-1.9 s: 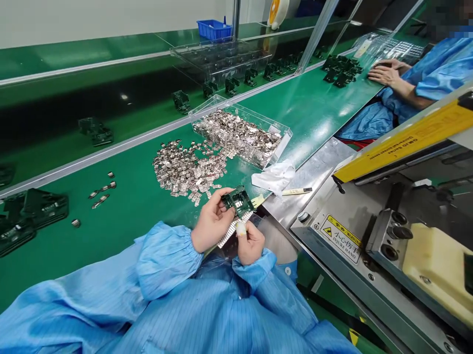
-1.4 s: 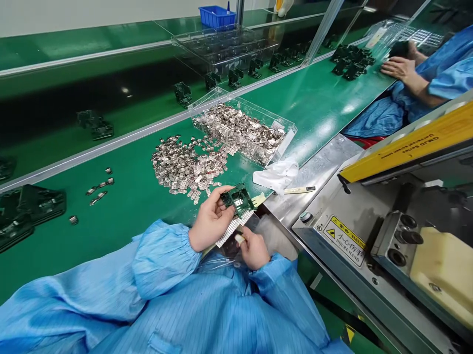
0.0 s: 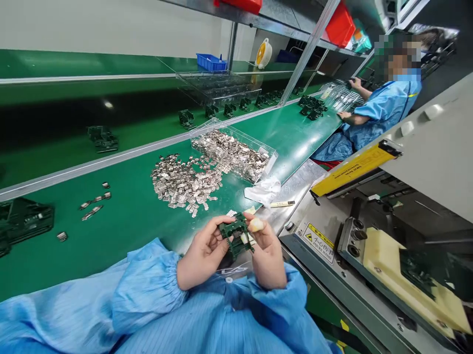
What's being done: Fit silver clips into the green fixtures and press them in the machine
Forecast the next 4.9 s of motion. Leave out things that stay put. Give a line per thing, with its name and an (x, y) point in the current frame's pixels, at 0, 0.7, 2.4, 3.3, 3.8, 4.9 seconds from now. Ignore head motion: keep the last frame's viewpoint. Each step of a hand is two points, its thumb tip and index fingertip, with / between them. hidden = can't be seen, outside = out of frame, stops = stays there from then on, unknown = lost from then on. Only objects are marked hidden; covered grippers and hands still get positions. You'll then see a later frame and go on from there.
green plastic fixture: (418, 269) (455, 274) (160, 126) (174, 122) stops
green plastic fixture: (103, 139) (103, 139) (103, 139) (136, 226) (143, 227) (204, 239)
left hand: (234, 239)/(235, 223) outside/(460, 256) (155, 117)/(150, 111) (146, 238)/(125, 197) (148, 240)/(144, 205) (197, 241)/(202, 225)
right hand: (246, 235)/(249, 219) outside (252, 195)/(251, 188) (187, 155)/(184, 154) (207, 230)/(200, 225) (211, 241)/(214, 234)

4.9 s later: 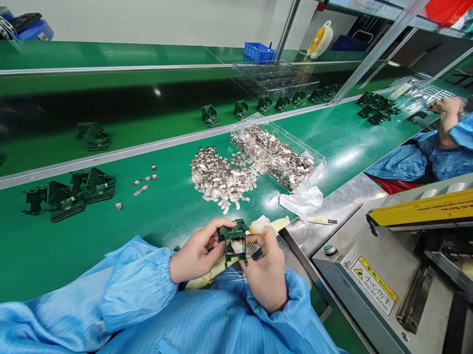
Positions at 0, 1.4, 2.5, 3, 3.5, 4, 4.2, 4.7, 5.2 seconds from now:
green plastic fixture: (234, 243) (249, 264) (269, 223) (267, 221) (259, 239) (264, 245) (265, 249) outside hidden
left hand: (228, 244)/(234, 228) (243, 267)/(251, 248) (272, 229)/(267, 212) (275, 228)/(261, 211) (259, 239)/(258, 223) (258, 248)/(262, 232) (258, 251)/(264, 237) (365, 344)/(410, 325) outside
right hand: (242, 248)/(247, 242) (249, 264)/(263, 256) (267, 246)/(263, 256) (261, 267)/(259, 264) (279, 260)/(275, 257) (262, 247)/(263, 252) (260, 249)/(266, 246) outside/(408, 339) unknown

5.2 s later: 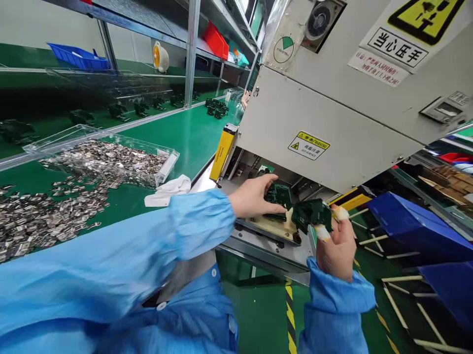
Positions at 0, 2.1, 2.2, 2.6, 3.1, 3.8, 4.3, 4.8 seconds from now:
green plastic fixture: (279, 196) outside stops
green plastic fixture: hidden hidden outside outside outside outside outside (4, 290)
left hand: (284, 211)/(280, 179) outside outside outside outside outside outside outside
right hand: (315, 223)/(331, 205) (21, 203)/(15, 206) (16, 208)/(10, 210) (30, 206)/(26, 209) outside/(19, 242) (18, 285)/(7, 308) (27, 289)/(28, 283) (61, 286)/(41, 283)

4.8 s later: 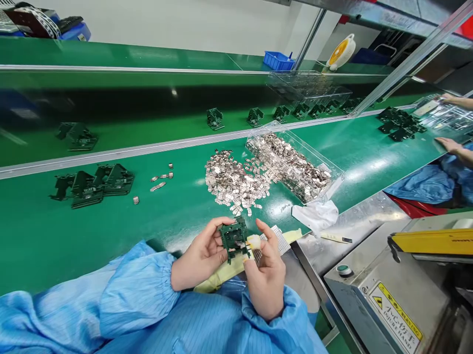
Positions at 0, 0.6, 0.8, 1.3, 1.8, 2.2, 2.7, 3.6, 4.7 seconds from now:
green plastic fixture: (234, 238) (239, 246) (238, 246) (235, 246) (248, 268) (272, 265) (283, 228) (278, 229) (291, 260)
left hand: (235, 251)/(236, 225) (234, 247)/(238, 231) (234, 247)/(236, 232) (235, 249)/(235, 235) (249, 271)/(250, 253) (276, 269)/(273, 247) (287, 237)/(277, 218) (284, 238)/(272, 217) (281, 262)/(287, 248)
right hand: (249, 257)/(245, 247) (241, 252)/(240, 247) (240, 253)/(240, 248) (236, 249)/(241, 245) (253, 267)/(260, 272) (287, 287)/(286, 279) (279, 254)/(272, 265) (272, 285)/(266, 278) (290, 265)/(288, 265)

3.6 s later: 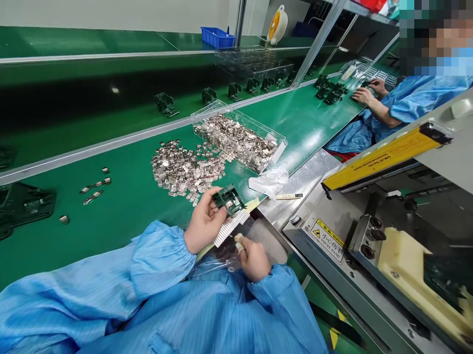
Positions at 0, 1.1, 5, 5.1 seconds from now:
green plastic fixture: (228, 201) (239, 223) hidden hidden
left hand: (232, 207)/(223, 192) (232, 228)/(237, 214) unknown
right hand: (242, 252)/(236, 248) (240, 228)/(239, 228) unknown

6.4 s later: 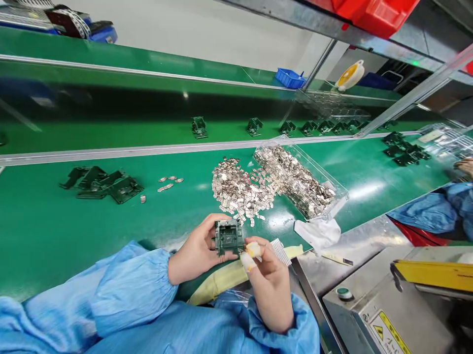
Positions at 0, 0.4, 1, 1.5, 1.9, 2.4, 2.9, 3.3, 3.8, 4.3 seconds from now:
green plastic fixture: (229, 237) (233, 247) (236, 254) (242, 267) (250, 283) (290, 253) (286, 244) (285, 241) (275, 256) (280, 265)
left hand: (240, 255)/(233, 224) (237, 257)/(237, 230) (234, 256)/(238, 239) (241, 267)/(243, 251) (248, 282)/(252, 265) (294, 260)/(284, 237) (286, 251)/(284, 232) (289, 251)/(278, 229) (277, 260)/(271, 241) (273, 265)/(276, 250)
right hand: (246, 256)/(242, 257) (241, 261)/(236, 256) (239, 260)/(239, 255) (243, 268)/(251, 263) (250, 282)/(262, 287) (279, 273)/(275, 276) (278, 272)/(272, 278) (266, 282)/(262, 291) (294, 291)/(284, 283) (279, 269)/(277, 268)

